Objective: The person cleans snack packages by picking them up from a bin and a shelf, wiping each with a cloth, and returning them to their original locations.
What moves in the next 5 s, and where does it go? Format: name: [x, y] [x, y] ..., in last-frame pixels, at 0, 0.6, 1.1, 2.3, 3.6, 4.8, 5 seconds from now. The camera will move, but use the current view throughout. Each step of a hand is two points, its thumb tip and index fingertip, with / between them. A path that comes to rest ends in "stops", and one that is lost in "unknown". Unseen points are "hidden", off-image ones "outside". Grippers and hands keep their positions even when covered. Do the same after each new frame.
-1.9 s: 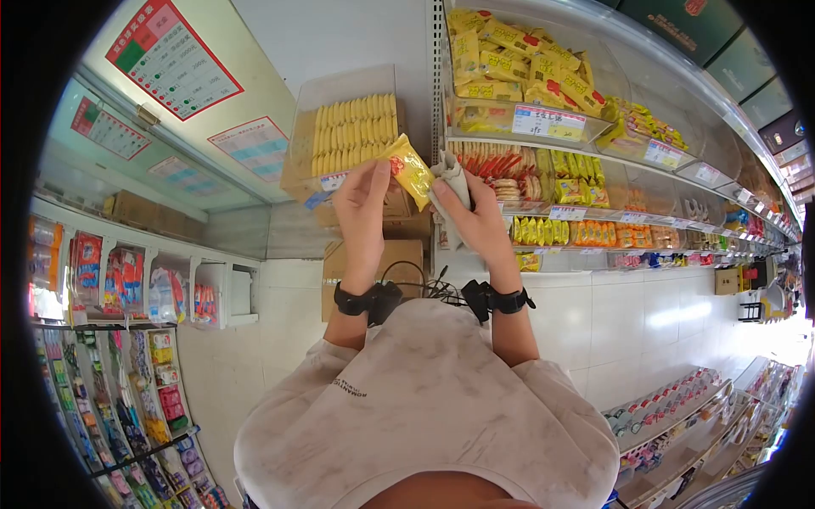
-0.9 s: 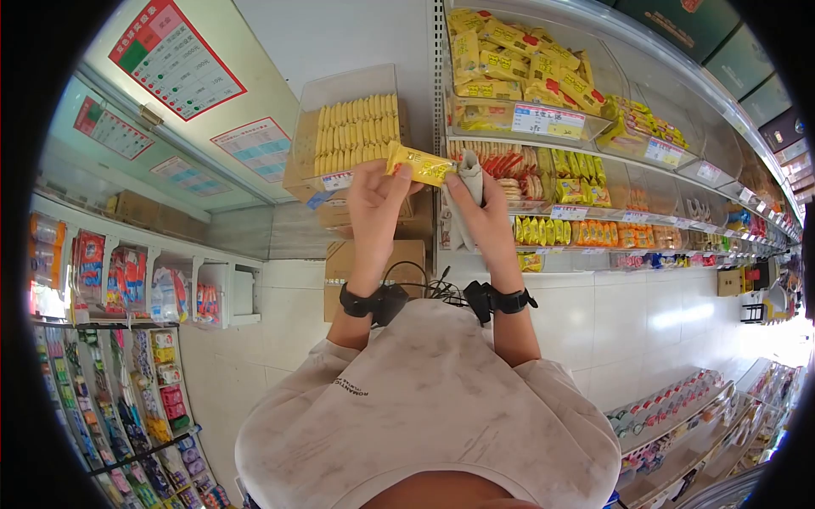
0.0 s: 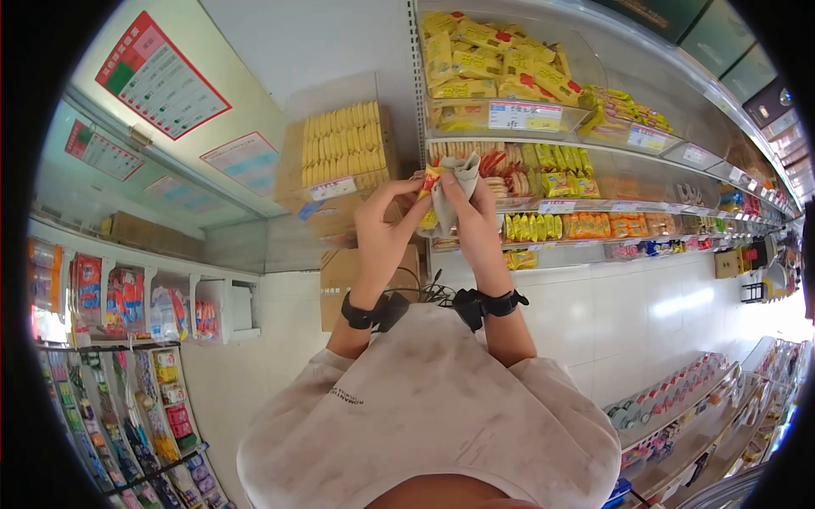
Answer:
grey cleaning cloth: [456, 186] [482, 185] [500, 189] [475, 50] [528, 61] [474, 192] [450, 197]
yellow snack packet: [429, 191] [470, 160] [483, 134] hidden hidden hidden hidden
left hand: [427, 201]/[420, 185] [446, 194]/[449, 163] [459, 166]/[457, 137] [458, 66]/[472, 34] [344, 167]/[339, 168] [354, 165]/[348, 164] [352, 164]/[346, 163]
right hand: [448, 174]/[439, 170] [471, 174]/[464, 164] [501, 176]/[491, 162] [485, 72]/[485, 38] [513, 71]/[517, 42] [469, 193]/[463, 174] [457, 196]/[452, 166]

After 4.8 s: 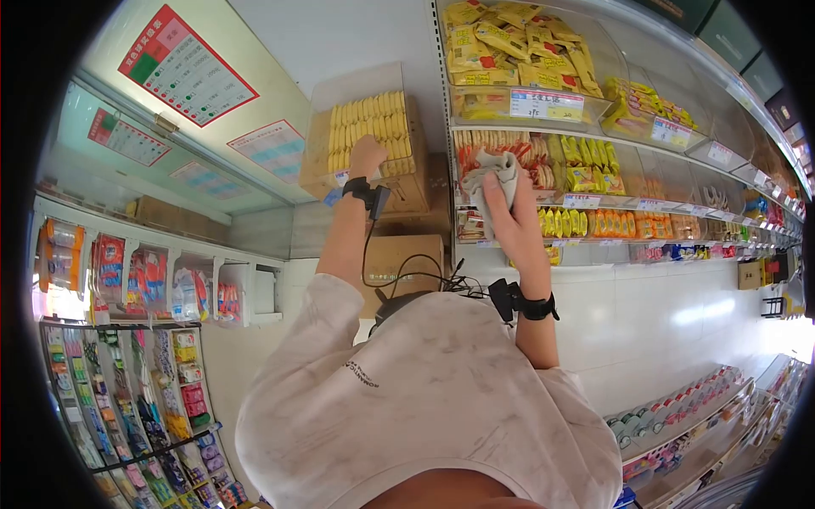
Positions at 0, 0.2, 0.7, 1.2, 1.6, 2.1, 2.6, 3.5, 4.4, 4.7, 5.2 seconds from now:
grey cleaning cloth: [494, 178] [470, 183] [446, 185] [424, 182] [439, 175] [458, 158] [471, 164] [478, 154] [455, 181] [465, 169] [492, 169]
yellow snack packet: hidden hidden [392, 144] [402, 172] [401, 162] [413, 171] [432, 187] [458, 180] [442, 152] [442, 149] [466, 167]
left hand: [380, 153]/[374, 152] [377, 151]/[371, 151] [374, 141]/[376, 140] [396, 160]/[398, 157] [386, 148]/[385, 135] [408, 161]/[408, 144] [437, 178]/[435, 156] [457, 198]/[453, 163] [429, 170]/[424, 151] [432, 166]/[426, 147] [447, 316]/[431, 285]
right hand: [489, 179]/[484, 160] [477, 182]/[473, 152] [450, 168]/[443, 171] [407, 187]/[410, 176] [416, 184]/[422, 167] [448, 155]/[445, 150] [448, 161]/[448, 159] [477, 145]/[457, 137] [444, 168]/[439, 165] [446, 169]/[452, 155] [470, 165]/[467, 163]

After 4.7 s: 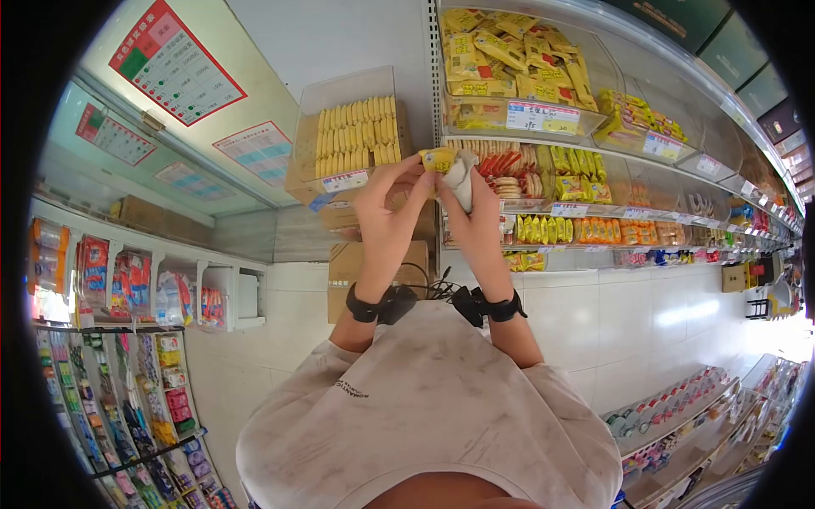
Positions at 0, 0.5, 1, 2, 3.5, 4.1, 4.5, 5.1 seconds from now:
grey cleaning cloth: [460, 181] [488, 182] [475, 191] [435, 193] [485, 184] [489, 182] [468, 183] [464, 189]
yellow snack packet: [438, 160] [461, 178] [447, 187] [404, 183] [436, 195] [437, 178] stops
left hand: [428, 177]/[422, 157] [450, 334]/[439, 307] [418, 321]/[415, 324] [386, 175]/[395, 166] [449, 204]/[443, 168] [439, 199]/[439, 169] [436, 200]/[434, 167] [421, 184]/[417, 159]
right hand: [441, 181]/[447, 165] [466, 177]/[462, 174] [452, 186]/[449, 180] [415, 197]/[418, 198] [463, 176]/[464, 174] [471, 169]/[463, 164] [455, 173]/[450, 149] [464, 188]/[452, 174]

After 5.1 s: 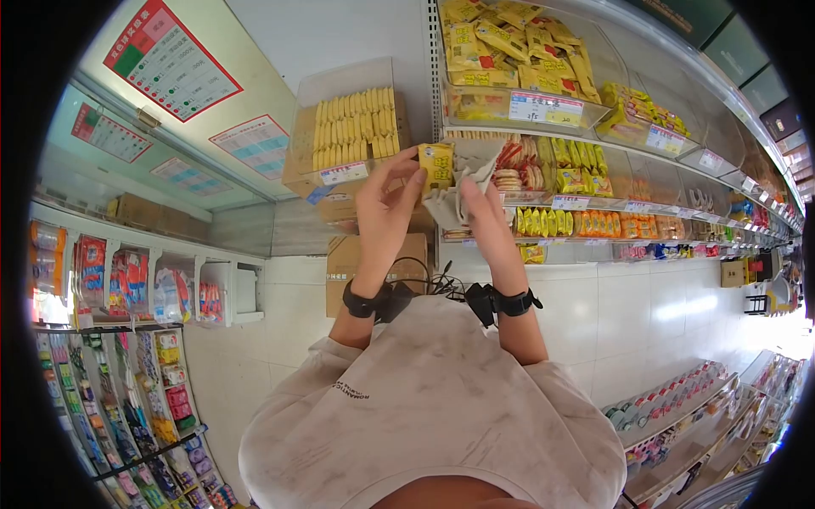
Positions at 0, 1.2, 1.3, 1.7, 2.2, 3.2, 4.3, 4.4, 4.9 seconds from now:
grey cleaning cloth: [466, 181] [503, 176] [505, 177] [503, 182] [491, 165] [494, 175] [573, 80] [579, 106] [554, 157]
yellow snack packet: [436, 167] [470, 176] [471, 174] [465, 184] [468, 167] [439, 152] hidden hidden hidden
left hand: [422, 176]/[417, 150] [460, 204]/[467, 168] [459, 205]/[467, 171] [441, 206]/[458, 176] [436, 178]/[435, 154] [407, 153]/[407, 136] [520, 103]/[510, 73] [522, 107]/[515, 78] [444, 91]/[437, 68]
right hand: [466, 179]/[454, 166] [502, 159]/[490, 151] [508, 158]/[497, 151] [504, 162]/[498, 156] [477, 164]/[470, 163] [473, 173]/[484, 158] [557, 81]/[577, 75] [559, 99]/[576, 96] [541, 148]/[537, 147]

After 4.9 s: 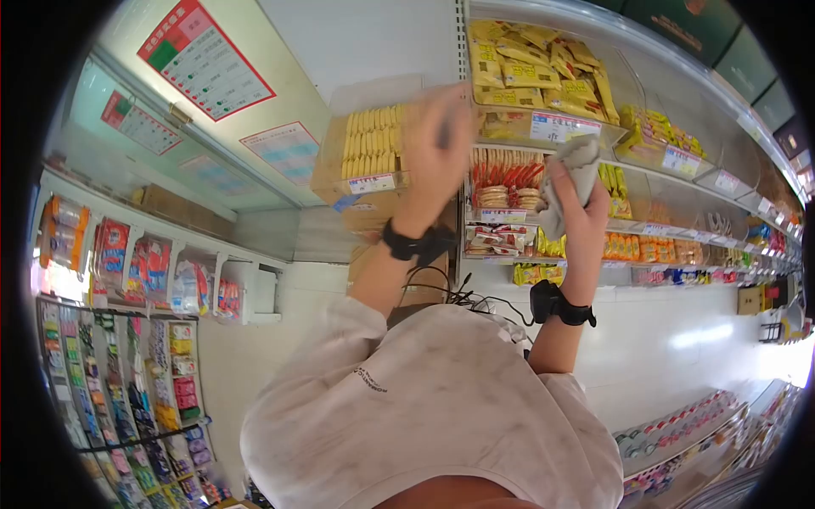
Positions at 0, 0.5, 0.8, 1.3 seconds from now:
grey cleaning cloth: [570, 176] [517, 189] [480, 197] [421, 158]
left hand: [469, 110]/[463, 87] [404, 144]/[392, 139] [404, 145]/[392, 141] [380, 139]/[377, 133]
right hand: [558, 166]/[555, 166] [501, 185]/[500, 179] [472, 183]/[469, 180] [417, 152]/[423, 144]

